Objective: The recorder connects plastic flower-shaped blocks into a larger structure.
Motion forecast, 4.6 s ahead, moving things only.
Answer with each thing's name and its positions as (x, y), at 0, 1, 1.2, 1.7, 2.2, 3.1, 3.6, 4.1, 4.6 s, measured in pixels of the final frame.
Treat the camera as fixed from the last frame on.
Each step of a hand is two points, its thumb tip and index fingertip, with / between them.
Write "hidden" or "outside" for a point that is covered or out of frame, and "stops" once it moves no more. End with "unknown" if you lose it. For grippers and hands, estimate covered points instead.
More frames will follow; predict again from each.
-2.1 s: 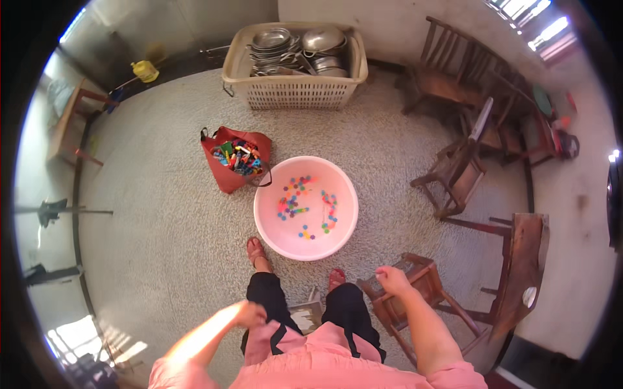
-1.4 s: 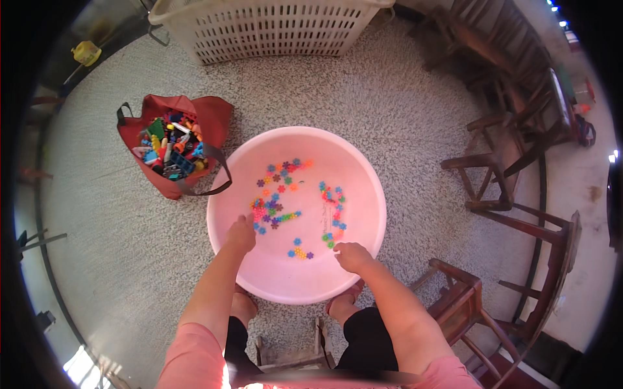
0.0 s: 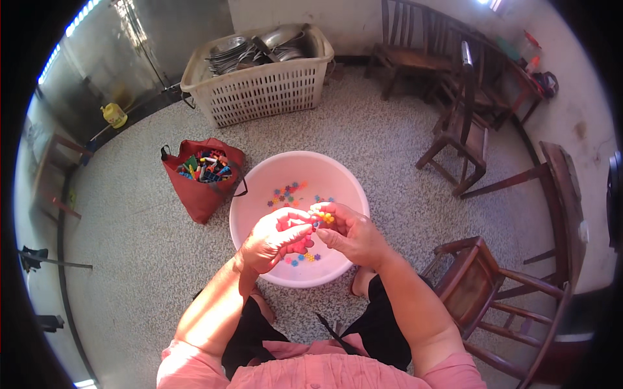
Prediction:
handful of red and blue flower blocks: (297, 241) (285, 218) (291, 227) (291, 222) hidden hidden hidden hidden hidden
yellow flower block: (325, 217) (309, 204) (314, 210) (314, 201) hidden hidden hidden hidden hidden
left hand: (305, 228)/(308, 216) (289, 201)/(299, 201) (305, 208)/(308, 216) (285, 207)/(294, 208) (301, 245)/(299, 243) (87, 254)/(93, 257) (79, 171)/(83, 175) (100, 120)/(101, 127) (120, 95)/(119, 104)
right hand: (321, 225)/(317, 215) (311, 207)/(304, 202) (314, 214)/(313, 210) (316, 205)/(314, 200) (295, 237)/(299, 233) (180, 148)/(188, 150) (139, 97)/(144, 100) (134, 72)/(136, 74) (157, 83)/(160, 83)

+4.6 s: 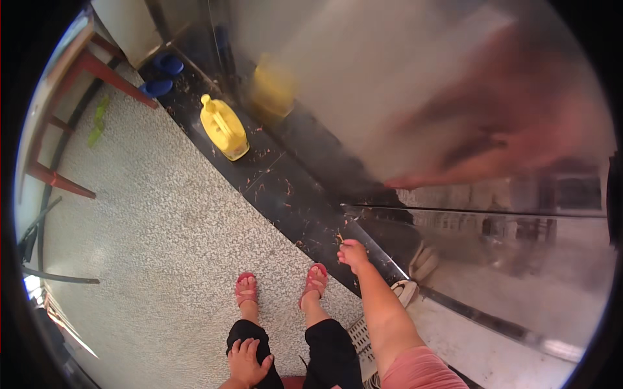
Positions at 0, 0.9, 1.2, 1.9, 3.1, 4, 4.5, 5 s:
steel door leaf with long bolt: (516, 267) (516, 267) (516, 267) (577, 205) (582, 319) hidden hidden hidden
left hand: (272, 359)/(257, 342) (275, 343)/(270, 331) (271, 341)/(267, 335) unknown
right hand: (339, 247)/(341, 243) (362, 226)/(361, 228) (361, 237)/(369, 221) unknown

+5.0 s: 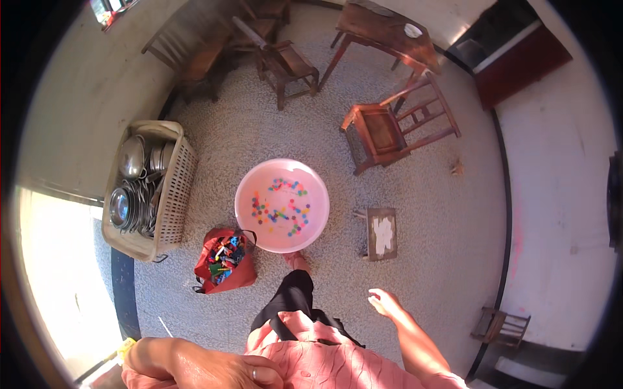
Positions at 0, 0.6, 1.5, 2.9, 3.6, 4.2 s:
handful of mixed flower blocks: hidden hidden (265, 211) (285, 211) (290, 207) (290, 207)
left hand: outside (284, 181)/(302, 190) (271, 215)/(264, 210) (274, 203)/(276, 204) (280, 201)/(278, 199) (280, 200)/(278, 198)
right hand: (368, 299)/(370, 291) (375, 217)/(373, 215) (345, 176)/(343, 176) (281, 188)/(278, 187) (283, 188)/(278, 188) (286, 191)/(279, 190)

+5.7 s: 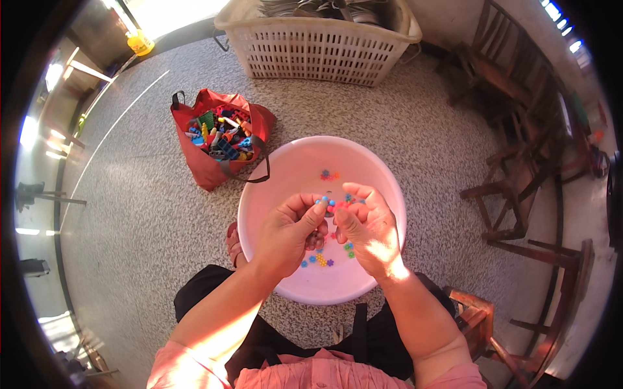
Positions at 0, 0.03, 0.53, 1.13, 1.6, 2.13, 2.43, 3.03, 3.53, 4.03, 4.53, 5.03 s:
blue flower block: (326, 203) (321, 198) (304, 197) (285, 175) (255, 184) (264, 189) (269, 195) hidden hidden hidden hidden hidden
coral red flower block: (338, 208) (332, 204) (314, 198) (296, 179) (262, 185) (274, 184) (279, 192) hidden hidden hidden hidden hidden
cluster of multicolored flower blocks: hidden hidden hidden hidden (351, 205) (337, 224) (336, 203) (344, 225) (358, 230) (357, 210) (356, 214) (335, 215)
left hand: (318, 203)/(322, 205) (315, 199)/(320, 201) (293, 193)/(303, 193) (271, 171)/(284, 158) (242, 182)/(250, 174) (268, 186)/(272, 170) (265, 176)/(283, 170) (317, 208)/(329, 215) (332, 210)/(338, 214) (328, 211)/(331, 205) (334, 208)/(333, 199) (316, 192)/(324, 205)
right hand: (335, 217)/(342, 203) (335, 213)/(343, 199) (329, 223)/(328, 213) (365, 209)/(366, 209) (359, 207)/(353, 198) (339, 229)/(335, 220) (344, 188)/(334, 186) (359, 229)/(348, 210) (347, 235)/(356, 212) (356, 222)/(356, 197) (359, 234)/(360, 190) (352, 242)/(361, 209)

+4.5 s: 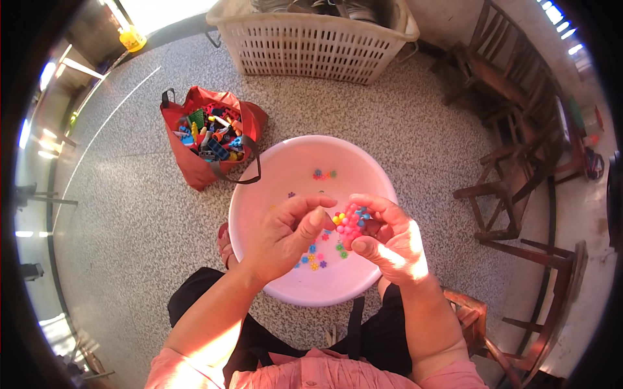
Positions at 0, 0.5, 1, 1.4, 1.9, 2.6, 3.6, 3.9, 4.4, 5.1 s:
cluster of multicolored flower blocks: (350, 223) (329, 223) (319, 223) (312, 236) (311, 235) (310, 239) (319, 247) (317, 246) (328, 244) (320, 254)
left hand: (328, 216)/(327, 205) (309, 200)/(317, 212) (315, 200)/(323, 210) (317, 209)/(323, 213) (309, 205)/(325, 225) (303, 198)/(332, 227) (313, 210)/(340, 230) (313, 215)/(345, 209) (316, 215)/(335, 222) (323, 223)/(329, 234)
right hand: (354, 244)/(355, 197) (347, 251)/(356, 217) (364, 239)/(360, 236) (343, 242)/(342, 220) (372, 231)/(358, 217) (368, 225)/(364, 214) (348, 237)/(351, 231) (368, 231)/(359, 217) (334, 245)/(349, 234) (353, 228)/(346, 231)

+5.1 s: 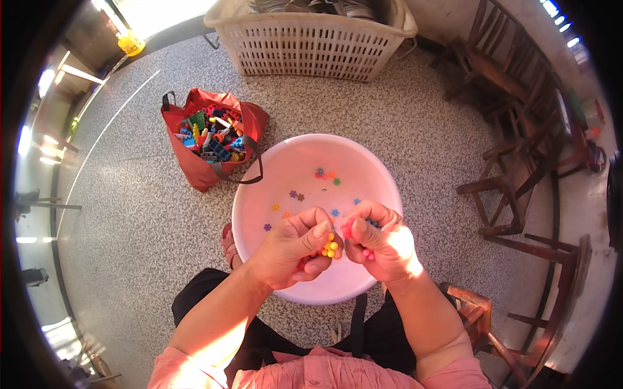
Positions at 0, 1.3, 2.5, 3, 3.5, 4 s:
cluster of multicolored flower blocks: (321, 251) (288, 221) (266, 197) (281, 220) (298, 246) (303, 251)
cluster of orange, pink and blue flower blocks: hidden hidden hidden (319, 227) (337, 225) (340, 228)
left hand: (322, 221)/(329, 231) (296, 198)/(297, 186) (253, 183)/(261, 185) (302, 210)/(305, 207) (312, 206)/(317, 215) (314, 207)/(320, 213)
right hand: (353, 225)/(347, 228) (356, 208)/(361, 196) (339, 266)/(336, 260) (313, 238)/(310, 236) (332, 251)/(332, 225) (337, 235)/(339, 219)

